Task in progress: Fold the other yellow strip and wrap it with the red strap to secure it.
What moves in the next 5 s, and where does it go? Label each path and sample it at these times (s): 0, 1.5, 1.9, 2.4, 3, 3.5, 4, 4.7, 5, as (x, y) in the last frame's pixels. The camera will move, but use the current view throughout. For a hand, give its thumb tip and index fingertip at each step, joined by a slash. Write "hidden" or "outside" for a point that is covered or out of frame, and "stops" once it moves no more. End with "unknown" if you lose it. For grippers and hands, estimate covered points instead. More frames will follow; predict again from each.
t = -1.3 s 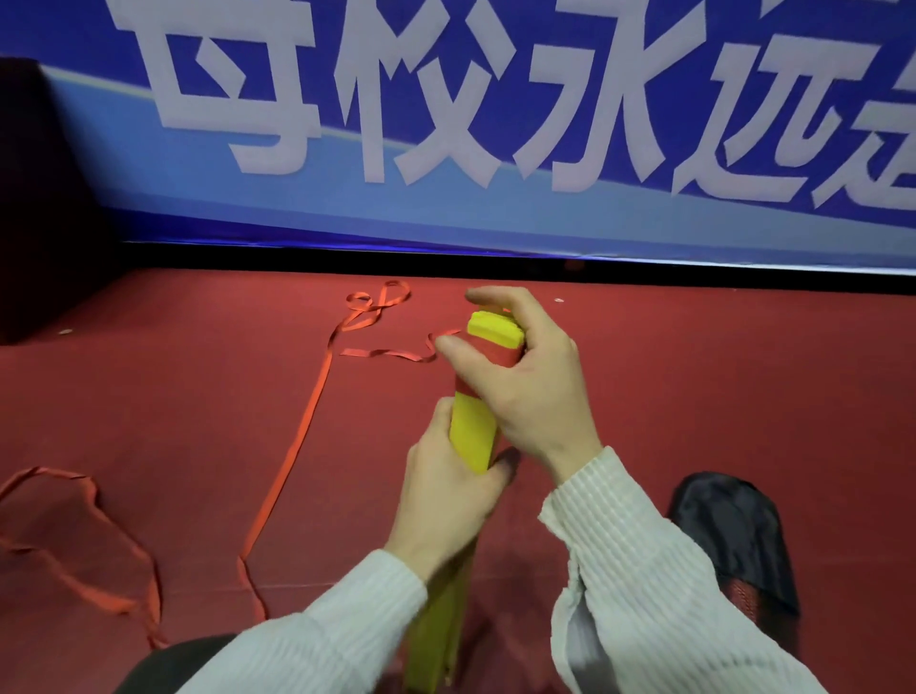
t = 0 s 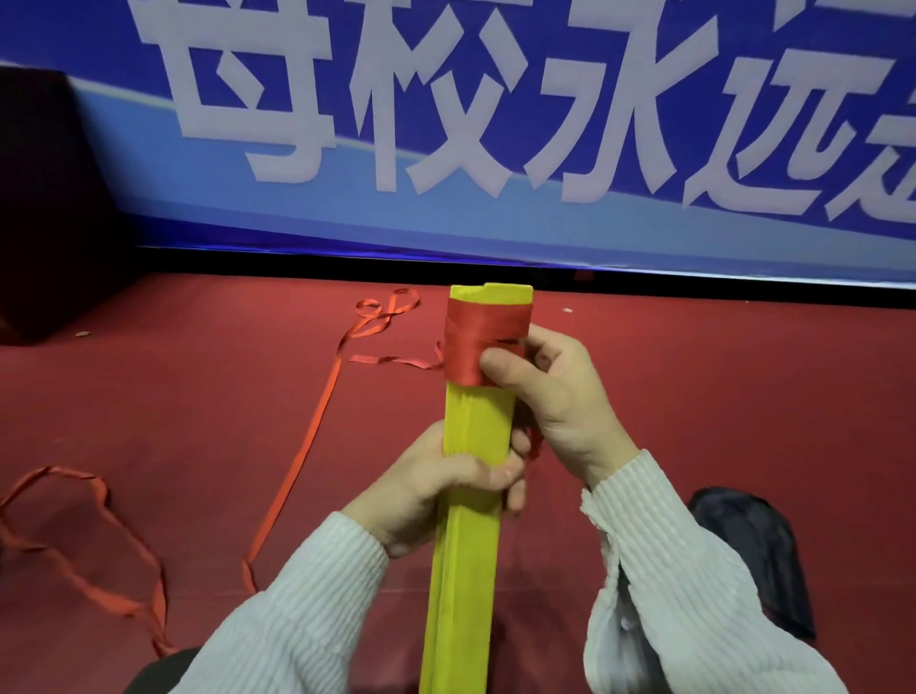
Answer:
folded yellow strip bundle: (471, 508) (450, 499) (481, 495) (375, 474) (410, 510) (415, 535) (417, 423) (445, 486) (467, 500)
wide red strap: (481, 343) (469, 332) (498, 328) (331, 314) (418, 411) (440, 430) (425, 372) (475, 350) (474, 351)
left hand: (513, 478)/(531, 450) (492, 412)/(483, 410) (514, 445)/(525, 444) (382, 369)/(361, 364) (431, 411)/(417, 399) (441, 443)/(431, 422) (440, 424)/(409, 421) (489, 427)/(467, 390) (507, 437)/(499, 415)
right hand: (468, 358)/(466, 346) (498, 343)/(524, 370) (492, 338)/(488, 331) (558, 406)/(567, 422) (575, 411)/(563, 417) (549, 441)/(523, 400) (432, 376)/(440, 395) (501, 364)/(518, 363) (485, 373)/(495, 349)

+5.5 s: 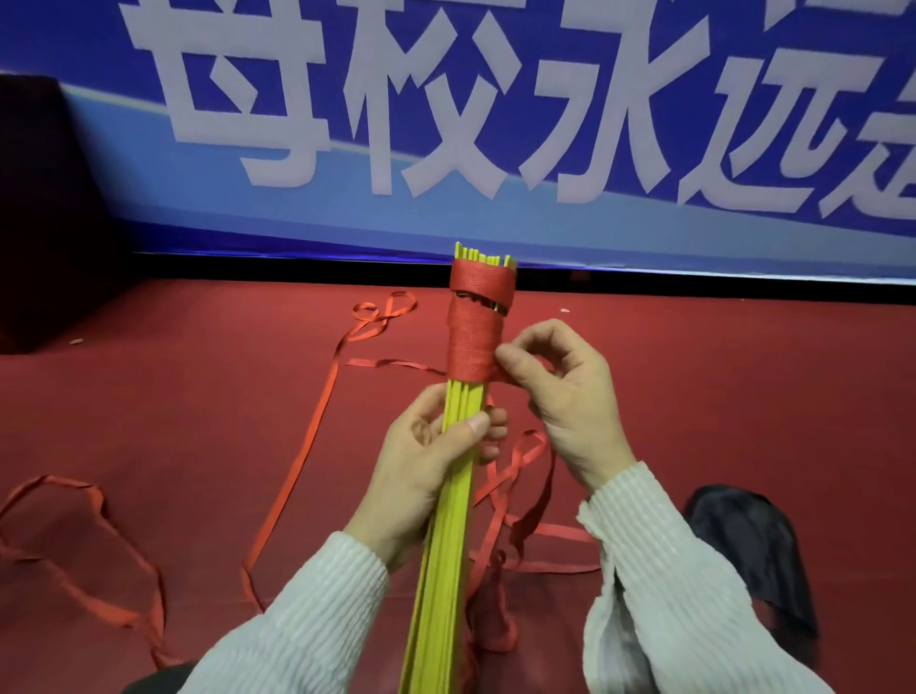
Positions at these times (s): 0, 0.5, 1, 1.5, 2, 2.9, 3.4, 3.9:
folded yellow strip bundle: (454, 486) (476, 443) (459, 480) (469, 486) (458, 441) (470, 448) (459, 448) (443, 432)
wide red strap: (475, 351) (476, 371) (481, 358) (480, 343) (454, 355) (468, 355) (475, 362) (455, 356)
left hand: (493, 419)/(486, 400) (525, 448)/(480, 415) (496, 442)/(501, 434) (509, 417)/(494, 419) (487, 431)/(460, 420) (519, 442)/(488, 431) (507, 481)/(494, 472) (486, 427)/(475, 429)
right hand: (496, 351)/(517, 360) (487, 369)/(521, 405) (474, 379)/(474, 350) (512, 352)/(530, 353) (471, 372)/(508, 395) (474, 376)/(484, 349) (488, 378)/(464, 352) (494, 363)/(517, 386)

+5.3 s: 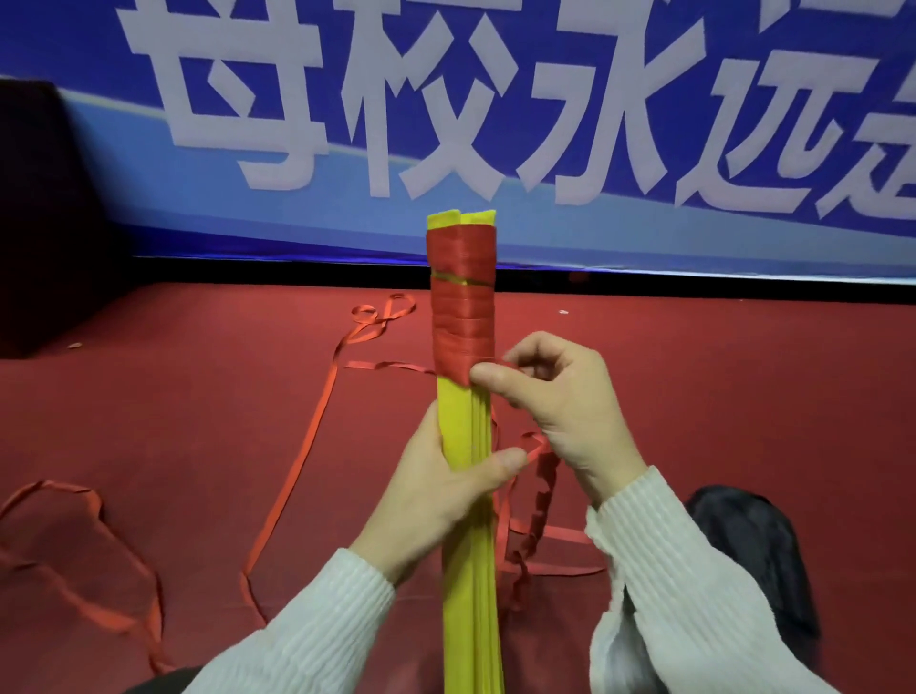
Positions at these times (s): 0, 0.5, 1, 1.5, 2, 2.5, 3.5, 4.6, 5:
folded yellow strip bundle: (465, 436) (452, 414) (460, 435) (477, 460) (439, 520) (448, 465) (465, 391) (473, 416) (401, 415)
wide red strap: (464, 343) (470, 340) (469, 342) (493, 337) (480, 335) (499, 301) (502, 338) (489, 350) (405, 354)
left hand: (519, 441)/(495, 407) (489, 429)/(463, 400) (520, 445)/(481, 421) (490, 421)/(491, 412) (517, 413)/(470, 404) (525, 416)/(505, 390) (481, 405)/(482, 381) (522, 422)/(505, 408) (442, 373)/(444, 370)
right hand: (476, 369)/(506, 375) (515, 340)/(525, 354) (473, 359)/(510, 386) (512, 356)/(509, 352) (521, 351)/(541, 392) (499, 325)/(488, 304) (514, 361)/(517, 353) (501, 367)/(534, 394) (509, 430)/(504, 390)

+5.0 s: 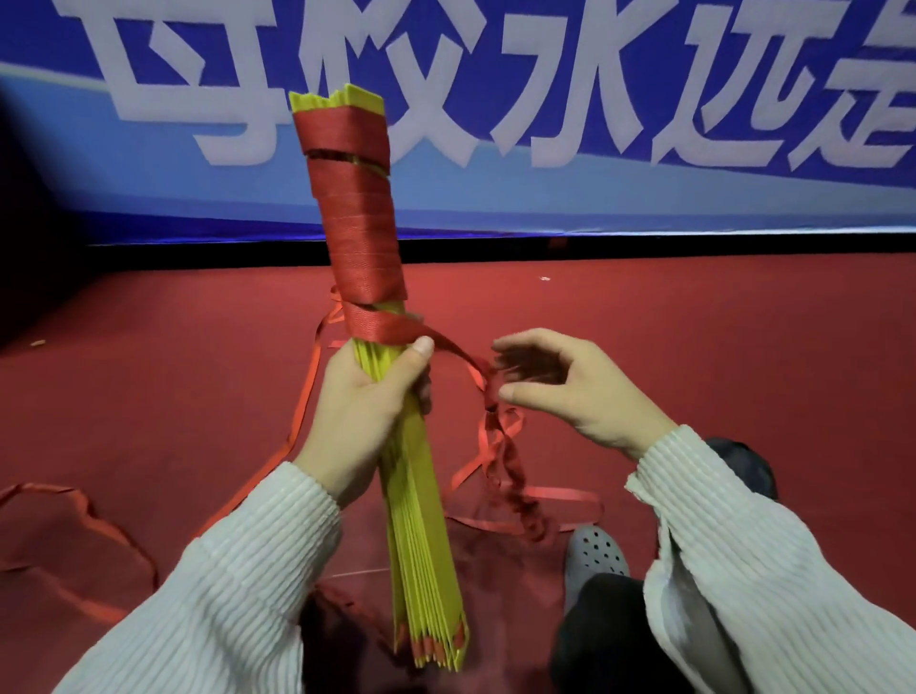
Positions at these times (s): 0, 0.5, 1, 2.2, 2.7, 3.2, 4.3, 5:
folded yellow strip bundle: (389, 386) (367, 390) (340, 391) (416, 402) (421, 395) (440, 407) (408, 383) (430, 369)
wide red strap: (389, 323) (368, 333) (391, 352) (424, 351) (434, 345) (442, 342) (427, 337) (439, 317)
left hand: (429, 341)/(431, 337) (391, 340)/(385, 350) (369, 342)/(360, 351) (458, 383)/(427, 374) (461, 386)/(427, 372) (500, 422)/(466, 370) (450, 362)/(432, 369) (492, 397)/(459, 346)
right hand: (500, 396)/(492, 356) (487, 398)/(458, 404) (498, 367)/(482, 371) (449, 356)/(453, 361) (481, 359)/(478, 362) (464, 358)/(498, 374) (487, 355)/(487, 355) (469, 324)/(506, 373)

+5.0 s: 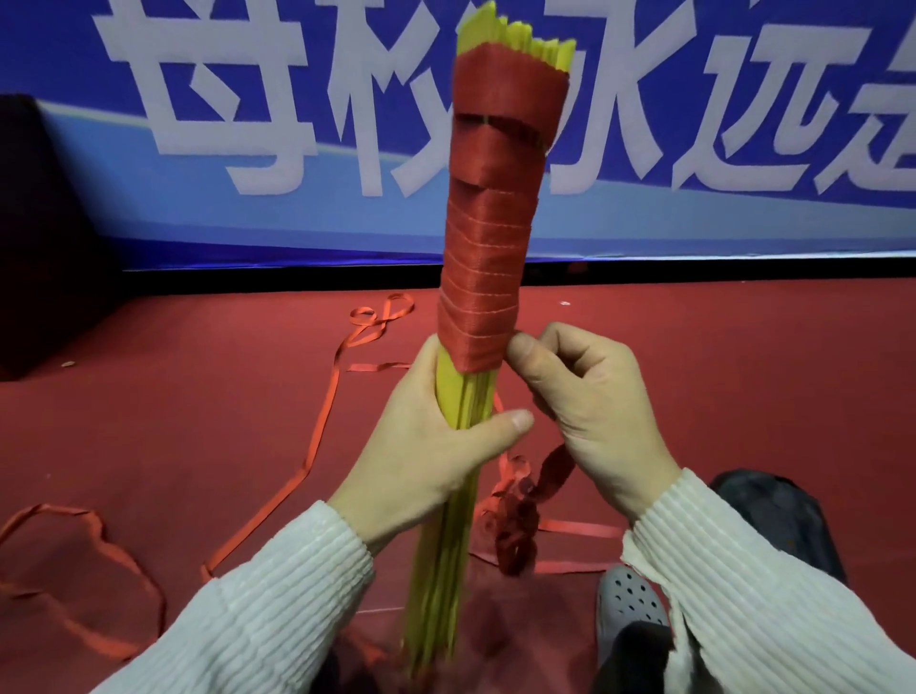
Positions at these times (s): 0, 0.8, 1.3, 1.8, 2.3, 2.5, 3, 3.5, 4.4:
folded yellow strip bundle: (467, 386) (459, 434) (467, 412) (490, 420) (431, 419) (424, 420) (415, 424) (402, 416) (426, 424)
wide red strap: (478, 329) (464, 360) (494, 343) (494, 355) (442, 361) (442, 371) (418, 371) (419, 362) (425, 381)
left hand: (536, 418)/(498, 361) (499, 385)/(456, 386) (500, 389)/(477, 376) (539, 423)/(530, 406) (468, 395)/(452, 387) (458, 394)/(430, 374) (428, 377)/(396, 356) (403, 362)/(368, 345) (455, 417)/(428, 388)
right hand: (512, 336)/(551, 392) (538, 381)/(527, 388) (545, 349)/(550, 357) (508, 372)/(528, 377) (556, 403)/(537, 382) (547, 392)/(523, 399) (555, 458)/(518, 443) (553, 410)/(545, 427) (455, 436)/(459, 406)

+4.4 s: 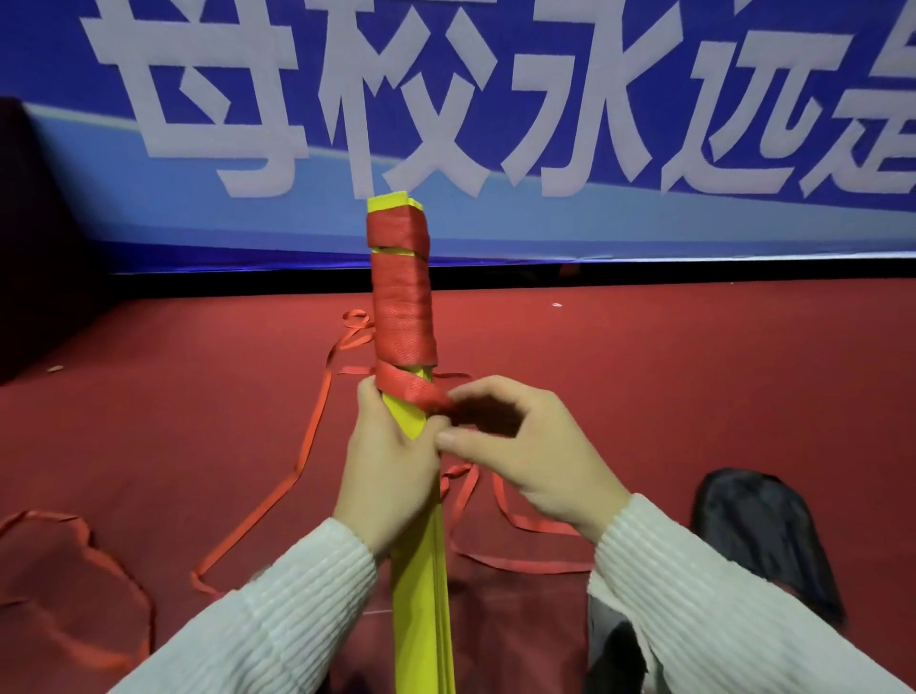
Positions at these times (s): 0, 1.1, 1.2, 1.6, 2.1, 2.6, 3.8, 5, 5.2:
folded yellow strip bundle: (412, 426) (445, 421) (453, 418) (491, 423) (493, 415) (458, 409) (473, 403) (370, 452) (401, 442)
wide red strap: (411, 384) (468, 365) (472, 358) (505, 357) (501, 343) (468, 357) (503, 354) (366, 369) (373, 363)
left hand: (441, 419)/(414, 391) (479, 407)/(465, 391) (503, 410)/(476, 363) (516, 423)/(514, 390) (503, 376)/(535, 398) (506, 429)/(454, 391) (511, 416)/(467, 378) (385, 378)/(374, 378) (433, 392)/(419, 393)
right hand: (440, 438)/(444, 408) (508, 380)/(510, 395) (519, 374)/(525, 385) (532, 368)/(553, 385) (511, 361)/(554, 374) (469, 433)/(463, 441) (552, 367)/(570, 381) (601, 365)/(588, 391) (503, 422)/(496, 403)

